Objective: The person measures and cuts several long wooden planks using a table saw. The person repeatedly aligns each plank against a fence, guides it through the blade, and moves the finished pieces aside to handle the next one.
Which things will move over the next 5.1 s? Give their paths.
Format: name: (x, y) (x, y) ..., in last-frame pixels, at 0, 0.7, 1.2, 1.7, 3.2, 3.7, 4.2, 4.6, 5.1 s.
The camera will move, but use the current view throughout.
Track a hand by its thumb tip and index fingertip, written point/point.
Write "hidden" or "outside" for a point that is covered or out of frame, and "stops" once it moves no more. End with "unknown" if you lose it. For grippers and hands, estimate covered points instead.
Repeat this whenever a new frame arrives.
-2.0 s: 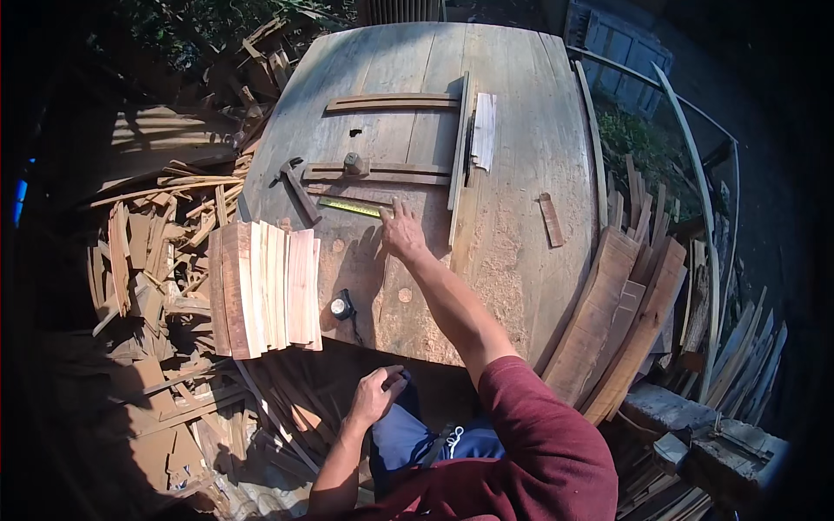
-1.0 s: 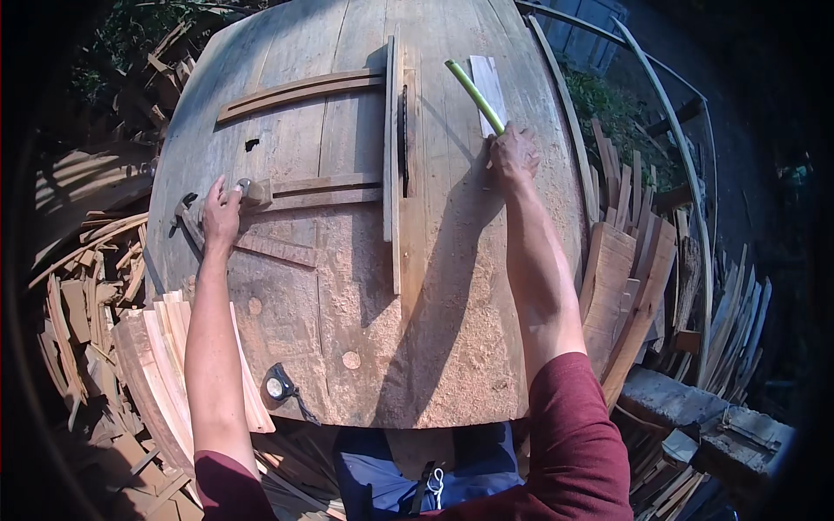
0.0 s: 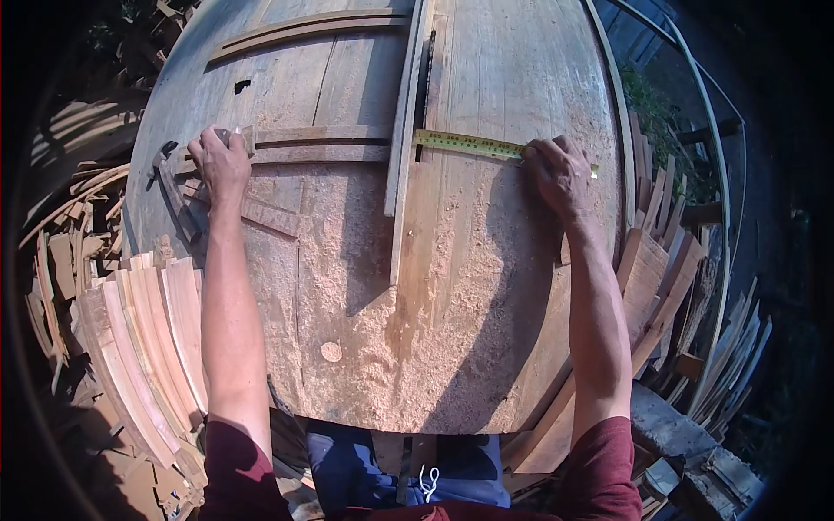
yellow measuring tape strip: (506, 150) (493, 143) (488, 138) (491, 130) (484, 129) (484, 129) (483, 133) stops
wooden saw fence with two slotted arms: (405, 111) (383, 112) (381, 125) (384, 128) (379, 134) stops
left hand: (236, 130)/(214, 125) (349, 163)/(348, 122) (351, 158)/(349, 118) (351, 157)/(352, 117) (348, 156)/(346, 116) (346, 159)/(346, 117) (344, 159)/(346, 119) (324, 131)/(307, 93) (243, 123)/(224, 130)
right hand: (532, 153)/(536, 147) (519, 150)/(522, 144) (516, 146)/(517, 137) (525, 143)/(517, 131) (523, 144)/(511, 133) (524, 148)/(512, 134) stops

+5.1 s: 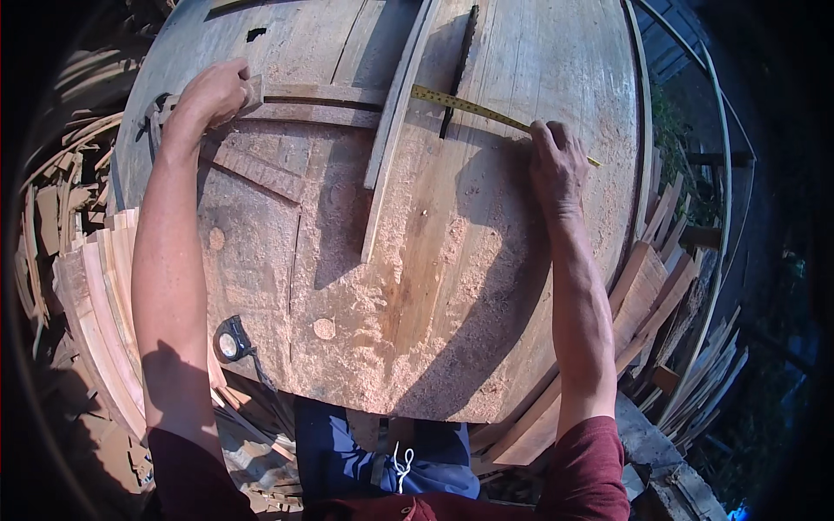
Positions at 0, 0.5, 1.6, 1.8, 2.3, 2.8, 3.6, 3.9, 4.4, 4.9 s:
yellow measuring tape strip: (508, 121) (509, 125) (530, 36) (530, 42) (532, 42) stops
wooden saw fence with two slotted arms: (399, 98) (399, 98) (422, 64) (422, 61) (426, 61) stops
left hand: (254, 72)/(232, 77) (245, 96)/(245, 83) (373, 148)/(373, 95) (362, 148)/(373, 99) (362, 149)/(375, 112) (363, 145)/(375, 111) (366, 147)/(379, 107) stops
right hand: (542, 143)/(535, 127) (542, 146)/(538, 129) (545, 38)/(545, 35) (542, 41)/(542, 38) (531, 44)/(544, 39) stops

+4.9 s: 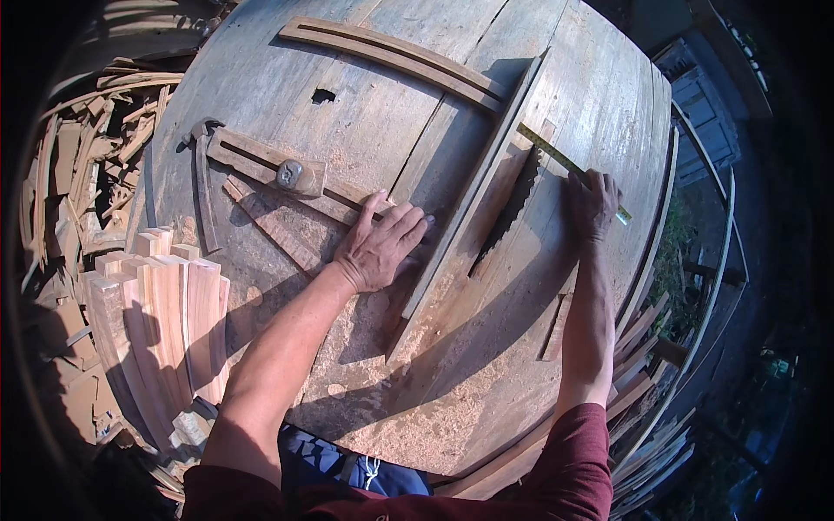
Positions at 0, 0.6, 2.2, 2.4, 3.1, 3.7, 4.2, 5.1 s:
yellow measuring tape strip: (575, 169) (393, 120) (371, 150) stops
wooden saw fence with two slotted arms: (477, 195) (484, 188) (462, 212) stops
long reddish plank with a knot: hidden hidden (541, 420) (541, 420) (541, 420) (540, 413) (525, 429) (450, 462)
left hand: (402, 251)/(422, 221) (419, 252)/(437, 218) (355, 463)/(363, 446) (400, 479)/(402, 466) (406, 459)/(401, 443) (326, 475)/(318, 462) (407, 505)/(402, 487) outside
right hand: (573, 176)/(586, 176) (408, 128)/(417, 118) (301, 462)/(297, 433) (469, 495)/(495, 489) outside (456, 482)/(472, 482) (456, 493)/(454, 487) (538, 476)/(534, 455)

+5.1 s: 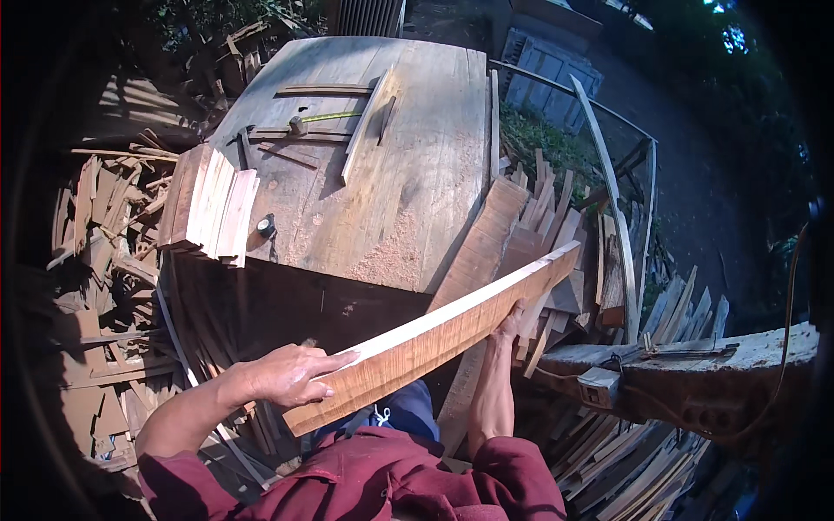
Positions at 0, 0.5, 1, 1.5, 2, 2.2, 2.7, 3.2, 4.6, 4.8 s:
long reddish plank with a knot: (437, 341) (372, 313) (353, 292) (352, 282) (358, 276) (357, 276) (359, 268) (361, 262) (359, 239) (365, 237)
left hand: (324, 396)/(347, 355) (303, 462)/(284, 453) (325, 456)/(315, 450) (308, 428)/(303, 434) (311, 418)/(306, 422) (310, 415)/(306, 419) (312, 400)/(310, 406) (314, 389)/(311, 394) (313, 336)/(313, 346) (316, 330)/(315, 341)
right hand: (518, 300)/(505, 291) (378, 303)/(403, 286) (351, 284)/(372, 267) (345, 265)/(375, 250) (350, 256)/(380, 241) (350, 255)/(379, 241) (355, 238)/(384, 225) (358, 225)/(386, 212) (362, 185)/(389, 176) (368, 180)/(393, 171)

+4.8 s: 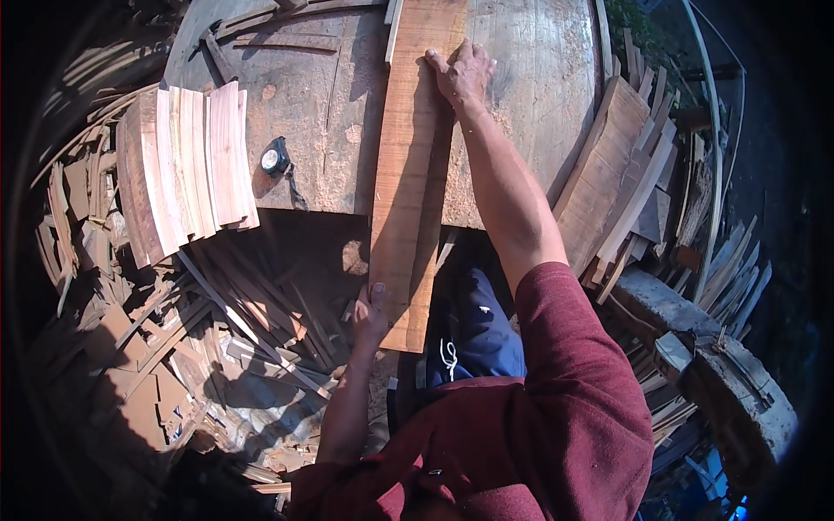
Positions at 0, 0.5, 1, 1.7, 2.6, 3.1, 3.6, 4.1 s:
long reddish plank with a knot: (417, 124) (417, 126) (396, 110) (417, 101) (417, 66) (419, 51) (419, 32) (419, 10)
left hand: (380, 284)/(377, 288) (377, 267)/(377, 270) (366, 254)/(367, 256) (379, 230)/(377, 236) (395, 236)/(358, 204) (380, 234)/(386, 177) unknown
right hand: (427, 57)/(465, 42) (432, 276)/(436, 269) (496, 374)/(512, 353) (414, 294)/(421, 257) (424, 245)/(429, 200) (428, 223)/(433, 174) (432, 191)/(434, 146) (434, 185)/(441, 116)

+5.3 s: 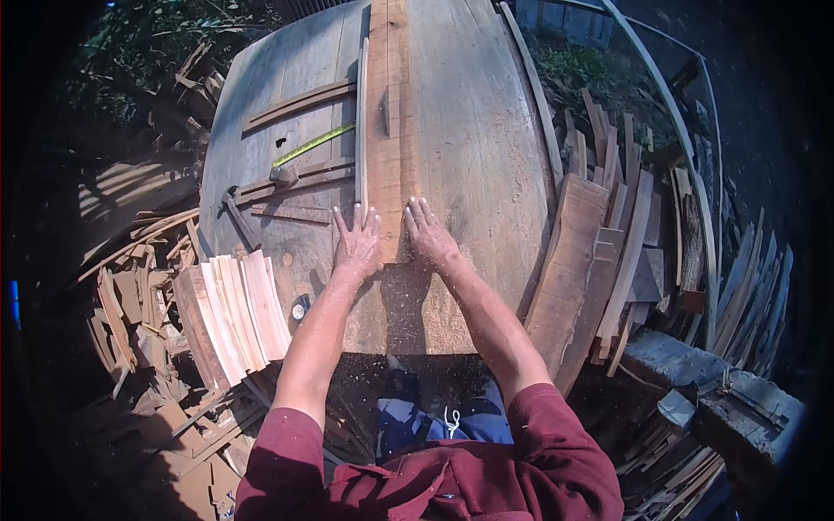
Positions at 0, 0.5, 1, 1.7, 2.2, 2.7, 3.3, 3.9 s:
long reddish plank with a knot: (388, 111) (391, 100) (391, 88) (391, 82) (387, 80) (381, 70) (382, 36) (382, 23)
narrow reddish wood strip: hidden hidden hidden hidden hidden hidden (408, 59) (423, 51)
left hand: (380, 264)/(378, 216) (375, 243)/(376, 192) (369, 213)/(373, 165) unknown
right hand: (420, 233)/(414, 207) (420, 234)/(418, 204) (412, 206)/(413, 174) (410, 169)/(412, 140) (409, 152)/(411, 125) unknown

